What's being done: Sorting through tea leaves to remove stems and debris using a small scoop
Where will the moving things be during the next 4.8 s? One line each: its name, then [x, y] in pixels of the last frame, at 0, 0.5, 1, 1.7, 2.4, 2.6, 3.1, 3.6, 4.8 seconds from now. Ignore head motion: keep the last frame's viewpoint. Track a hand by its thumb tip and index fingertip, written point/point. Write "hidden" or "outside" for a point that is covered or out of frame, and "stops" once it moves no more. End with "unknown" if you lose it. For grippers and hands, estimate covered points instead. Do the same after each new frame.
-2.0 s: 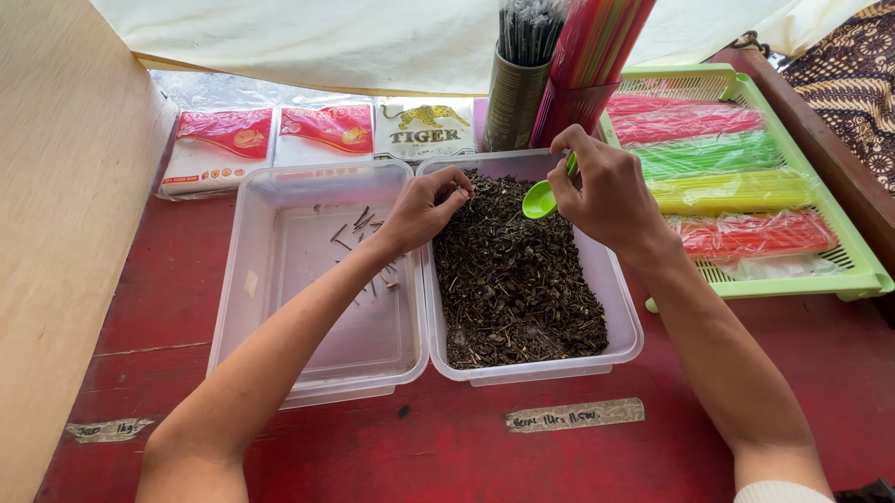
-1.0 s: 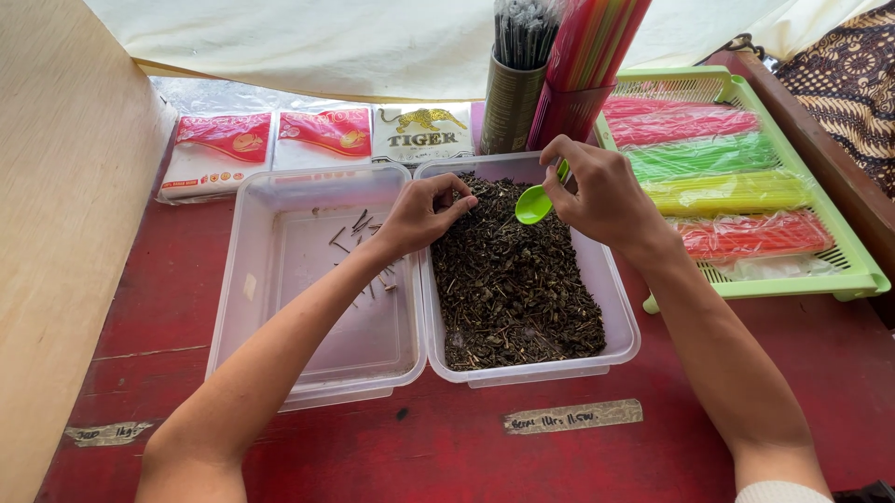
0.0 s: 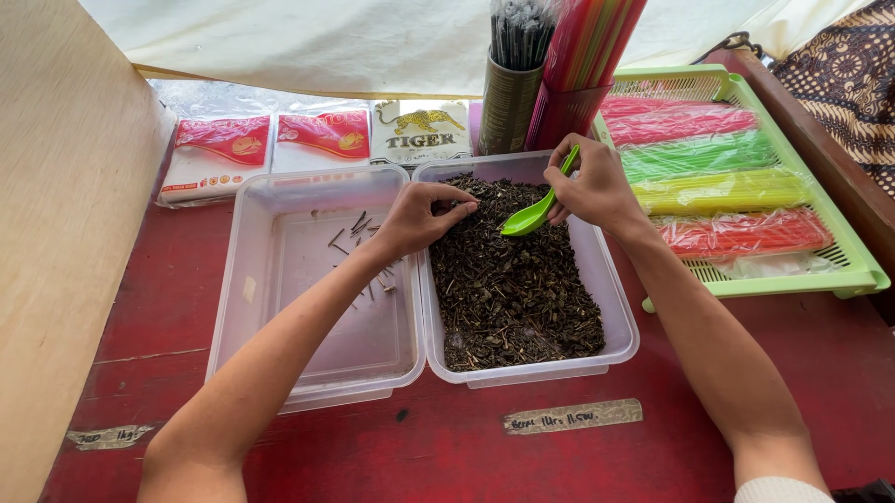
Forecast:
green plastic scoop: [538, 208] [543, 203] [536, 203] [525, 181] [517, 183] [515, 184] [510, 185] [510, 186] [494, 200]
small brown tea stem: hidden hidden hidden [485, 201] [477, 193] [475, 194] [460, 196] [365, 226] hidden
left hand: [475, 206]/[480, 204] [471, 213]/[479, 206] [472, 209]/[475, 204] [479, 205]/[478, 203] [474, 198]/[479, 192] [469, 197]/[472, 194] [453, 192]/[454, 193] [356, 230]/[359, 231] [458, 157]/[462, 159]
right hand: [552, 180]/[545, 180] [556, 174]/[551, 174] [550, 176]/[544, 170] [543, 155]/[543, 150] [534, 161]/[532, 158] [533, 160]/[530, 158] [531, 161]/[531, 160] [529, 163]/[530, 161] [534, 201]/[494, 191]

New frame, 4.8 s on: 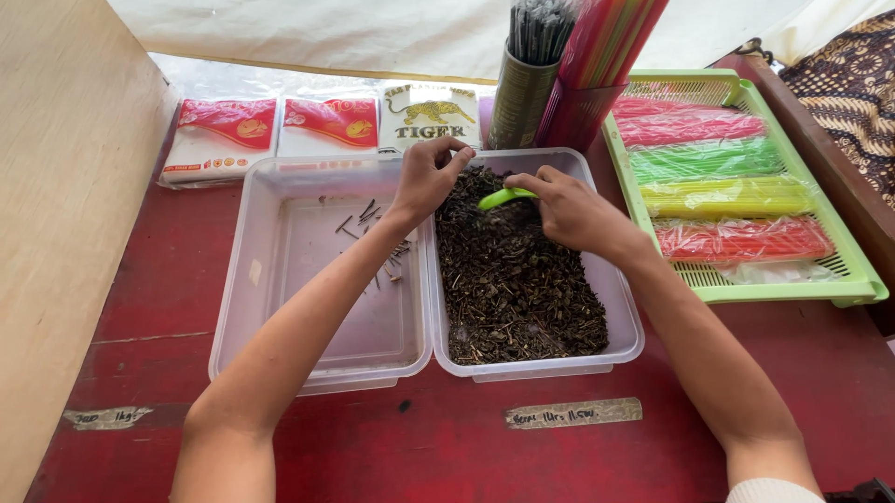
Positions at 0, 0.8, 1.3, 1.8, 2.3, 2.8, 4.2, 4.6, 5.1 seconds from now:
green plastic scoop: [506, 196] [460, 219] [499, 213] [554, 163] [530, 163] [518, 159] [525, 142] [523, 145] [534, 142]
left hand: [471, 150]/[475, 152] [462, 141]/[464, 146] [470, 144]/[476, 144] [473, 156]/[477, 157] [473, 161]/[477, 163] [471, 160]/[477, 162] [491, 169]/[491, 163] [497, 170]/[490, 165] [481, 161]/[483, 162]
right hand: [546, 198]/[506, 186] [465, 220]/[442, 210] [498, 207]/[487, 207] [568, 176]/[566, 160] [521, 166]/[520, 152] [521, 144]/[526, 146] [550, 126]/[536, 133] [543, 129]/[533, 136] [553, 119]/[548, 134]

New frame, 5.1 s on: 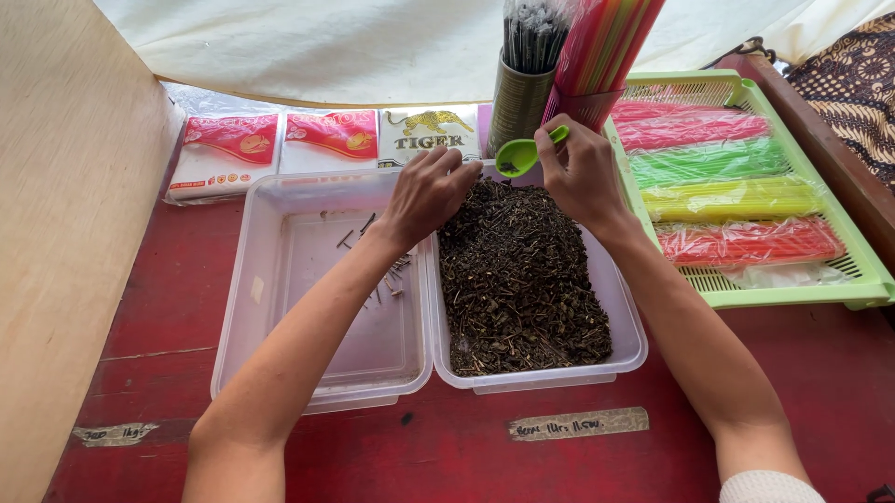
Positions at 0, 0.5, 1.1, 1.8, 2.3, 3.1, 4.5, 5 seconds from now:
green plastic scoop: [526, 151] [528, 173] [514, 175] [578, 249] [533, 199] [550, 225] [540, 254] [523, 224]
left hand: [474, 172]/[477, 172] [476, 175]/[477, 176] [478, 171]/[466, 180] [474, 185]/[475, 182] [475, 179]/[472, 177] [474, 179]/[475, 179] [474, 178]/[477, 174] [479, 178]/[465, 187]
right hand: [544, 128]/[539, 143] [532, 151]/[536, 166] [522, 167]/[521, 176] [557, 225]/[581, 244] [530, 168]/[532, 193] [533, 184]/[544, 204] [515, 210]/[534, 230] [516, 179]/[520, 201]

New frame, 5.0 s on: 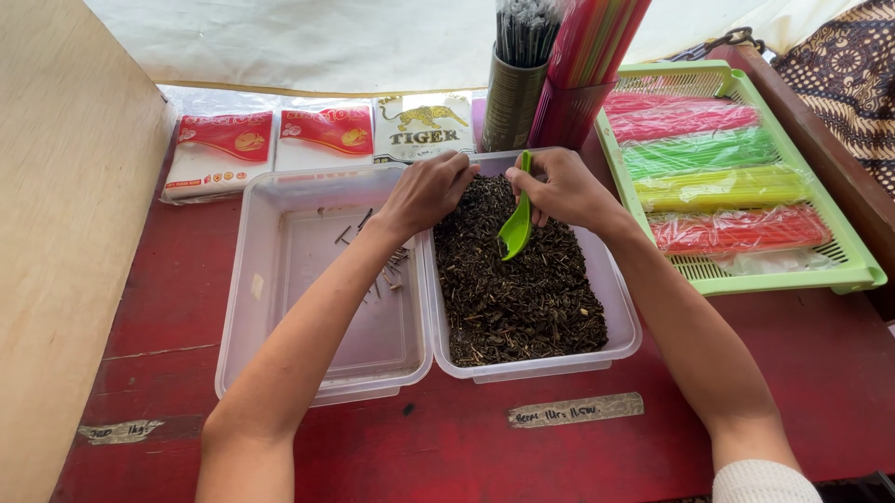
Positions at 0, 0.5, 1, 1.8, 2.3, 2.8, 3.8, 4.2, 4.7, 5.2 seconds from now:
green plastic scoop: [520, 217] [512, 184] [519, 211] [493, 221] [520, 167] [524, 165] [526, 161] [525, 162] [516, 155] [507, 176]
left hand: [476, 172]/[462, 181] [466, 163]/[470, 164] [473, 160]/[467, 170] [468, 175]/[468, 175] [469, 162]/[465, 165] [471, 174]/[471, 173] [472, 184]/[478, 179] [474, 175]/[479, 174] [467, 161]/[466, 163] [468, 156]/[469, 158]
right hand: [513, 173]/[517, 195] [515, 150]/[517, 169] [510, 163]/[519, 194] [491, 186]/[495, 208] [539, 125]/[528, 153] [547, 125]/[535, 149] [545, 126]/[534, 150] [545, 126]/[534, 151] [530, 135]/[528, 157] [508, 155]/[515, 167]

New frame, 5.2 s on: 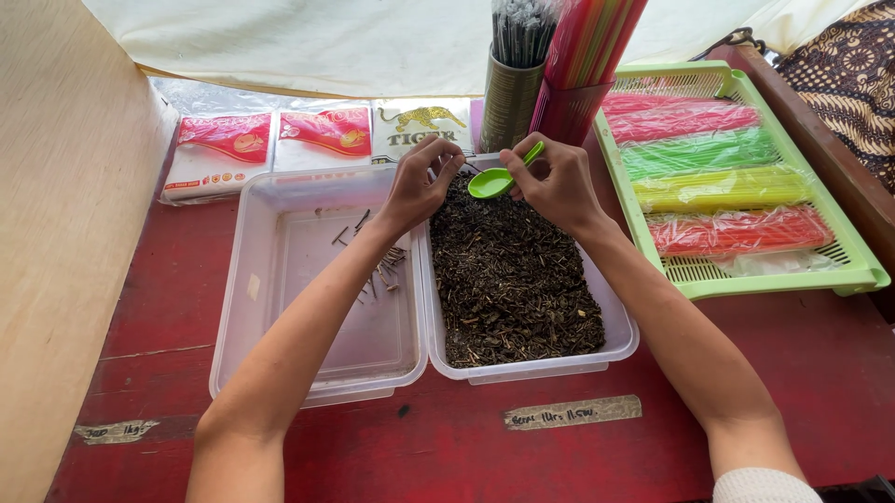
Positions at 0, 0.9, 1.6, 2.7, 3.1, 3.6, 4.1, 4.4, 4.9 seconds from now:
green plastic scoop: [502, 176] [494, 177] [496, 173] [498, 179] [499, 174] [495, 172] [524, 174] [540, 214] [527, 217]
small brown tea stem: [471, 166] [482, 170] [479, 159] [458, 144] [362, 234] [351, 250] hidden hidden hidden
left hand: [464, 157]/[465, 159] [470, 161]/[473, 160] [471, 154]/[472, 141] [450, 139]/[449, 137] [350, 233]/[355, 233] [343, 252]/[345, 252] [458, 214]/[460, 210] [504, 214]/[508, 216] [487, 192]/[491, 195]
right hand: [504, 155]/[510, 167] [498, 175]/[495, 173] [501, 165]/[501, 167] [499, 169]/[492, 149] [509, 156]/[493, 144] [510, 157]/[500, 166] [535, 124]/[526, 161] [524, 168]/[535, 206] [513, 183]/[521, 207]

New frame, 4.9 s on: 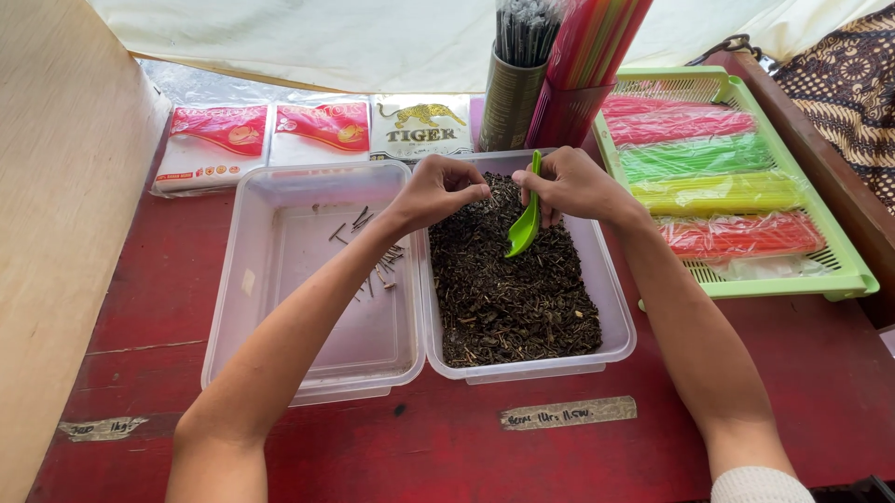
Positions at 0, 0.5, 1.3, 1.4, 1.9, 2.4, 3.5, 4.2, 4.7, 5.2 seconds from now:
green plastic scoop: [529, 217] [517, 211] [546, 170] [553, 181] [514, 237] [526, 165] [539, 218] [551, 159] [514, 186] [506, 202]
left hand: [488, 190]/[492, 193] [480, 196]/[487, 197] [460, 179]/[478, 175] [460, 179]/[478, 178] [461, 178]/[477, 177] [460, 179]/[476, 178] [465, 185]/[476, 186] [462, 184]/[475, 183] [457, 177]/[470, 176] [471, 198]/[483, 204]
right hand: [515, 182]/[522, 207] [510, 171]/[513, 198] [535, 151]/[550, 160] [541, 158]/[558, 178] [505, 212]/[505, 233] [529, 165]/[526, 160] [534, 224]/[525, 234] [566, 155]/[567, 158] [526, 179]/[529, 191] [508, 202]/[501, 198]

